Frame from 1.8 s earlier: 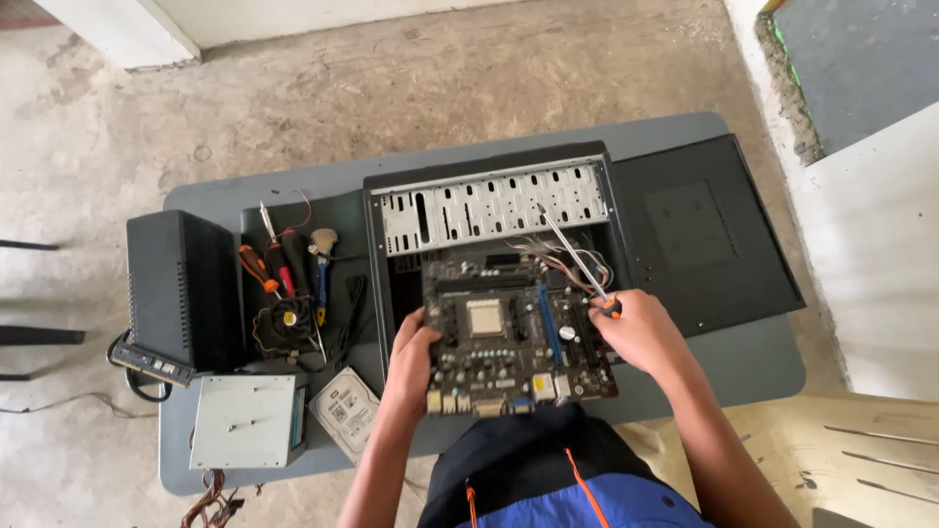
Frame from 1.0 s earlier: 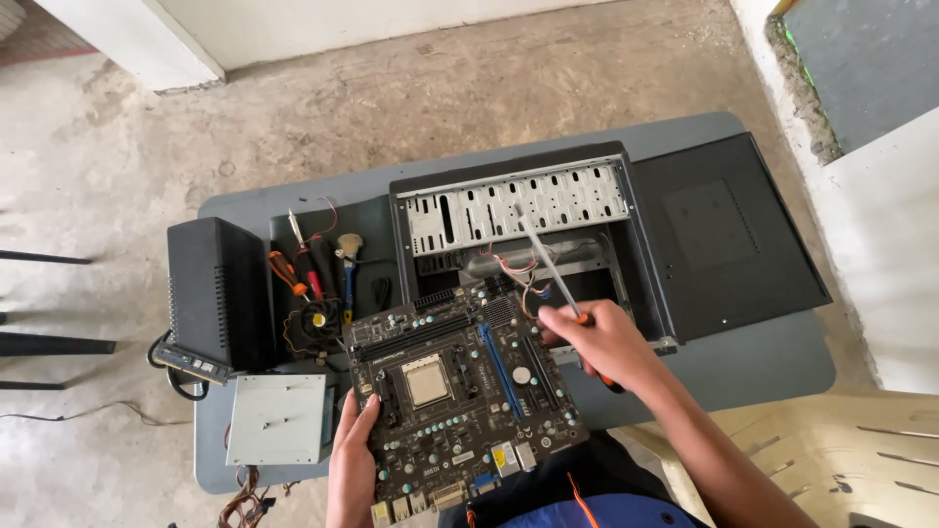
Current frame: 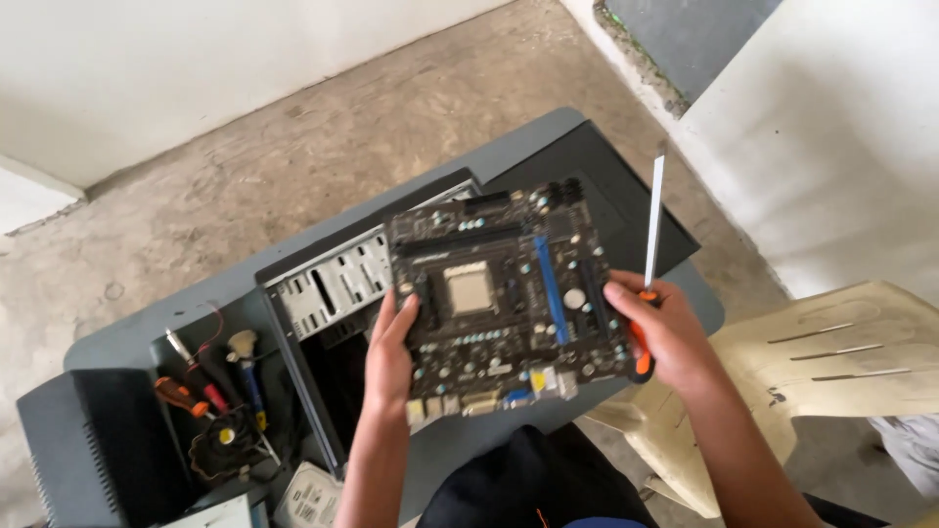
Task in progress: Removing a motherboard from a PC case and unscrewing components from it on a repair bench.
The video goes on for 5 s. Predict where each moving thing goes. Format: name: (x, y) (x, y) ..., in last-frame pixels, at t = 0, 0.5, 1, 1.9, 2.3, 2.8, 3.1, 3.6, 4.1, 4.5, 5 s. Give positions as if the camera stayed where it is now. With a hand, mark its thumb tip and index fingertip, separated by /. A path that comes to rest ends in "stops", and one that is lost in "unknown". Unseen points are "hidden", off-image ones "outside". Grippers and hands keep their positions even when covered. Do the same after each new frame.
black motherboard with blue slot: (508, 299) (641, 172) (598, 209) (584, 221) (587, 215) (587, 221) (587, 218) stops
long screwdriver with orange and black handle: (650, 267) (747, 142) (646, 175) (629, 187) (635, 178) (638, 187) (636, 183) (664, 170) (590, 249) (577, 275) (664, 265)
left hand: (404, 306)/(387, 292) (585, 156)/(546, 167) (565, 209)/(537, 224) (548, 226)/(532, 235) (557, 217)/(532, 226) (551, 229)/(536, 236) (574, 224)/(544, 229) (594, 207)/(575, 193) (389, 369)/(389, 359) (455, 335)/(438, 335) (544, 274)/(547, 270)
right hand: (607, 291)/(600, 279) (721, 165)/(717, 162) (648, 193)/(648, 198) (628, 202)/(629, 202) (630, 197)/(631, 198) (634, 202)/(635, 202) (632, 201)/(633, 199) (652, 185)/(658, 191) (590, 262)/(579, 278) (576, 295)/(571, 301) (664, 296)/(664, 273)

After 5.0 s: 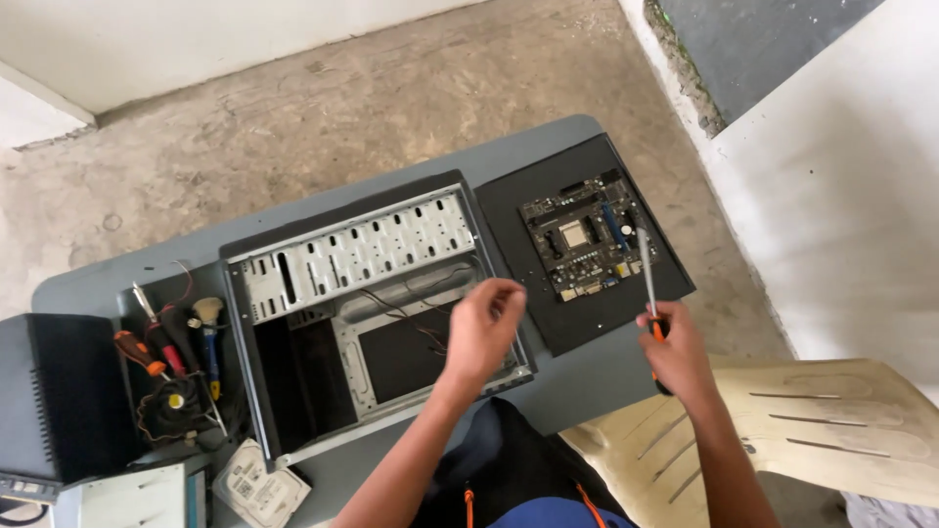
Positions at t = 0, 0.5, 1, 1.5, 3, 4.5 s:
long screwdriver with orange and black handle: (651, 305) (624, 244) (607, 237) (602, 231) (584, 233) (585, 226)
left hand: (518, 299)/(523, 294) (570, 273)/(559, 265) (561, 272)/(558, 252) (561, 271)/(558, 256) (561, 270)/(538, 251) (601, 236)/(595, 225)
right hand: (644, 338)/(651, 313) (639, 256)/(636, 241) (615, 243)/(612, 234) (607, 230)/(629, 247) (592, 220)/(607, 235) (590, 217)/(608, 196)

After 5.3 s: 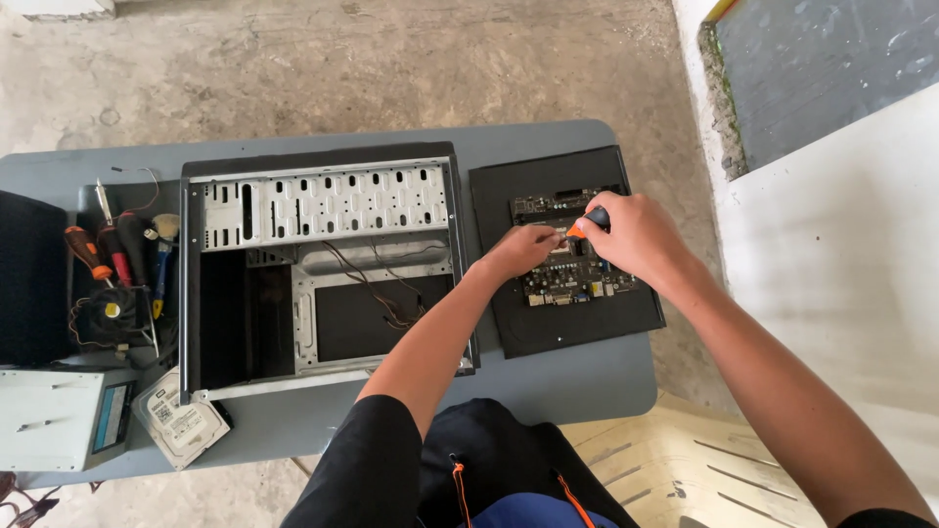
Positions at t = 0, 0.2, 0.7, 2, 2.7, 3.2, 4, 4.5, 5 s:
long screwdriver with orange and black handle: (571, 235) (570, 235) (565, 242) (557, 231) (564, 227) (566, 223) (565, 226) (572, 235) (621, 223)
left hand: (559, 239)/(563, 239) (562, 234)/(563, 240) (561, 238)/(565, 243) (576, 252)/(567, 242) (576, 246)/(558, 240) (573, 243)/(558, 240) (581, 241)/(566, 240) (520, 265)/(526, 246) (534, 266)/(526, 262)
right hand: (587, 218)/(591, 219) (586, 218)/(592, 219) (574, 226)/(611, 247) (567, 224)/(574, 227) (595, 209)/(568, 206) (558, 213)/(586, 191) (580, 208)/(580, 185) (596, 236)/(584, 218) (660, 231)/(651, 207)

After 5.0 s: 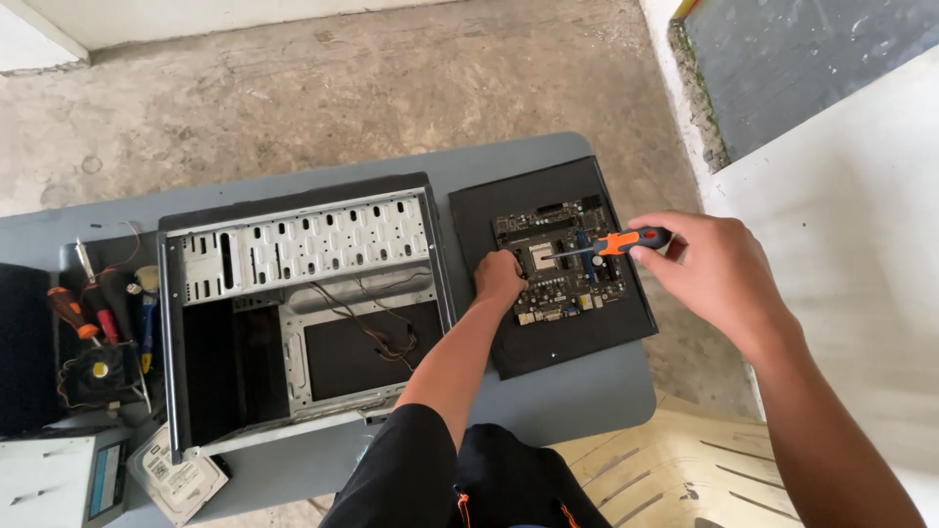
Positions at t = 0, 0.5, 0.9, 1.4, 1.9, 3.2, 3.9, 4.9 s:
long screwdriver with orange and black handle: (603, 246) (586, 233) (561, 235) (558, 231) (553, 224) (534, 232) (534, 223) (536, 217)
left hand: (526, 283)/(518, 280) (511, 275)/(505, 283) (493, 268)/(495, 256) (518, 262)/(520, 248) (517, 275)/(521, 246) (541, 242)/(541, 228) (558, 243)/(549, 227) (562, 237)/(545, 229)
right hand: (642, 253)/(631, 228) (618, 242)/(613, 218) (582, 237)/(576, 221) (577, 226)/(580, 211) (566, 203)/(589, 207) (535, 225)/(554, 231) (566, 228)/(553, 242) (563, 207)/(545, 232)

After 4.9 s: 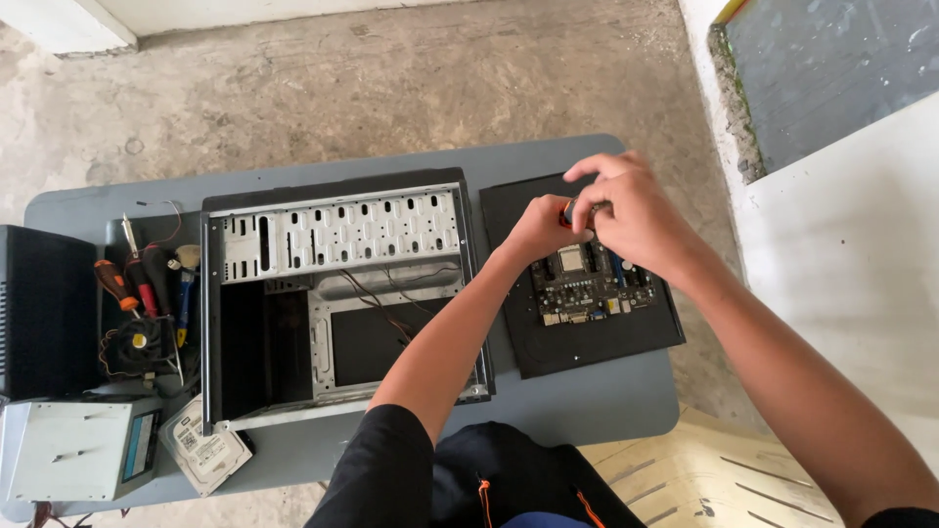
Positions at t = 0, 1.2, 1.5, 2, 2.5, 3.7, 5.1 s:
long screwdriver with orange and black handle: (566, 217) (569, 220) (577, 222) (588, 226) (648, 232) (649, 259) (642, 256)
left hand: (590, 239)/(573, 230) (581, 242)/(570, 233) (583, 237)/(579, 227) (543, 260)/(555, 229) (507, 255)/(516, 251) (587, 282)/(601, 268) (577, 281)/(601, 261)
right hand: (597, 208)/(577, 233) (579, 207)/(580, 201) (564, 191)/(602, 154) (606, 211)/(611, 201) (671, 219)/(676, 227) (665, 254)/(673, 250) (648, 241)/(678, 272)

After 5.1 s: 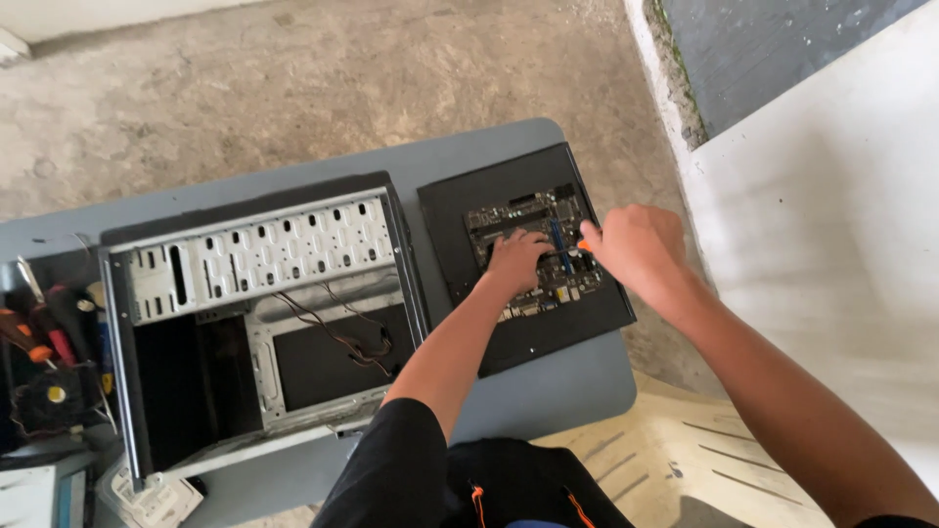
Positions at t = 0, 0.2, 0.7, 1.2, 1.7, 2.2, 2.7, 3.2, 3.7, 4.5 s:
long screwdriver with orange and black handle: (581, 246) (571, 244) (559, 232) (558, 246) (559, 236) (570, 233) (557, 235) (563, 235) (560, 230) (464, 165)
left hand: (527, 273)/(550, 250) (528, 267)/(556, 240) (522, 249)/(533, 227) (573, 256)/(571, 253) (579, 248)/(563, 247) (586, 246)/(572, 240) (578, 248)/(559, 250) (583, 253)/(584, 215) (582, 241)/(581, 232) (497, 170)/(491, 156)
right hand: (586, 231)/(617, 259) (574, 235)/(607, 259) (565, 223)/(588, 238) (548, 241)/(578, 222) (563, 225)/(588, 199) (567, 216)/(611, 180) (561, 214)/(589, 191) (552, 243)/(576, 196) (620, 205)/(606, 190) (473, 259)/(467, 254)

